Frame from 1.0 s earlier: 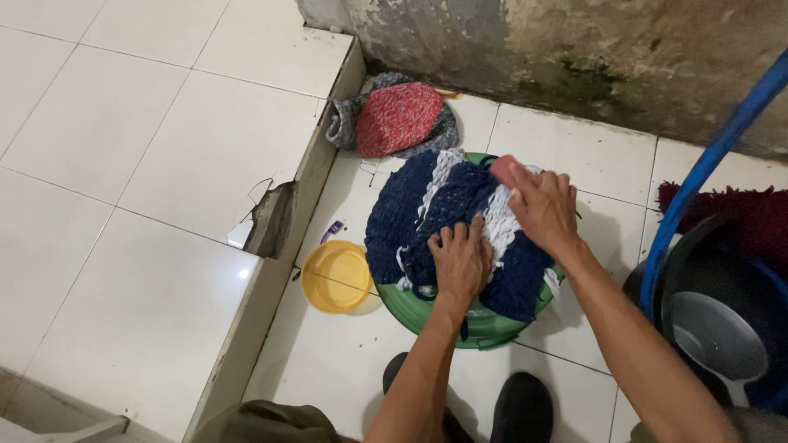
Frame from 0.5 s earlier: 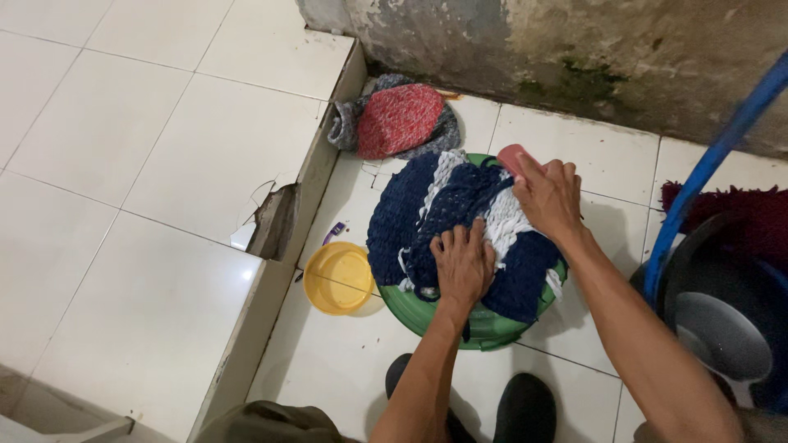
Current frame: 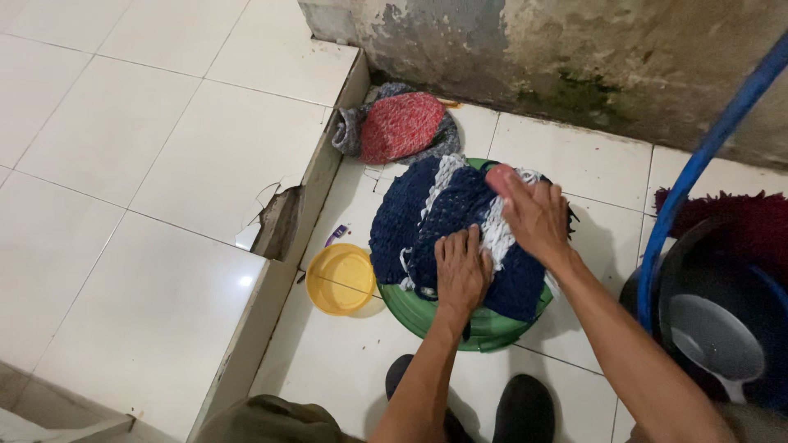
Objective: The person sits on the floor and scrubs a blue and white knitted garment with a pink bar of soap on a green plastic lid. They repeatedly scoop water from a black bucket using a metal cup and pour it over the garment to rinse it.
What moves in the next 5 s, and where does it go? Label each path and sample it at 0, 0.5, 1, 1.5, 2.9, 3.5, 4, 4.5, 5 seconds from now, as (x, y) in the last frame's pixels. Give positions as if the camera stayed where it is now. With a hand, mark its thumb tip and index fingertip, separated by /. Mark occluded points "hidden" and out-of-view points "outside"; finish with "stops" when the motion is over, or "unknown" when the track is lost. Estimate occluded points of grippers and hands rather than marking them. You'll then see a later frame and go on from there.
pink soap bar: (501, 180) (497, 204) (486, 218) (479, 228) (474, 254) (474, 276) (477, 274) (477, 275) (482, 269)
left hand: (487, 251)/(475, 225) (486, 265)/(474, 238) (486, 276)/(455, 243) (487, 287)/(449, 249) (492, 298)/(440, 257) (496, 299)/(440, 255) (483, 292)/(455, 263) (476, 296)/(458, 278) (477, 287)/(455, 276)
right hand: (507, 206)/(506, 176) (503, 230)/(499, 202) (492, 243)/(490, 213) (485, 252)/(482, 223) (485, 282)/(476, 248) (493, 296)/(476, 271) (489, 295)/(481, 264) stops

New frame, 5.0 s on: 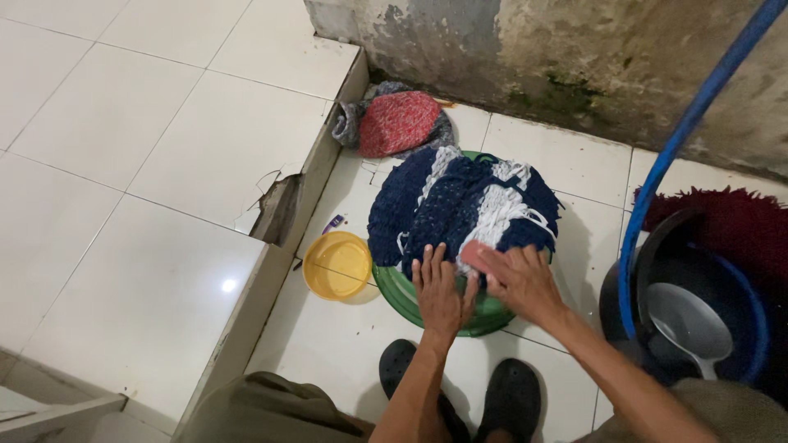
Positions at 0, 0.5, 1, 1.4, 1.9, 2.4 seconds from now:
pink soap bar: (479, 257) (489, 231) (492, 217) (499, 196) (514, 185) (510, 182)
left hand: (473, 275)/(453, 264) (477, 259)/(478, 233) (495, 254)/(479, 246) (491, 249)/(480, 241) (498, 249)/(491, 235) (497, 239)/(491, 231)
right hand: (491, 280)/(481, 253) (500, 253)/(492, 224) (503, 236)/(498, 209) (505, 220)/(504, 194) (520, 208)/(518, 181) (518, 205)/(516, 177)

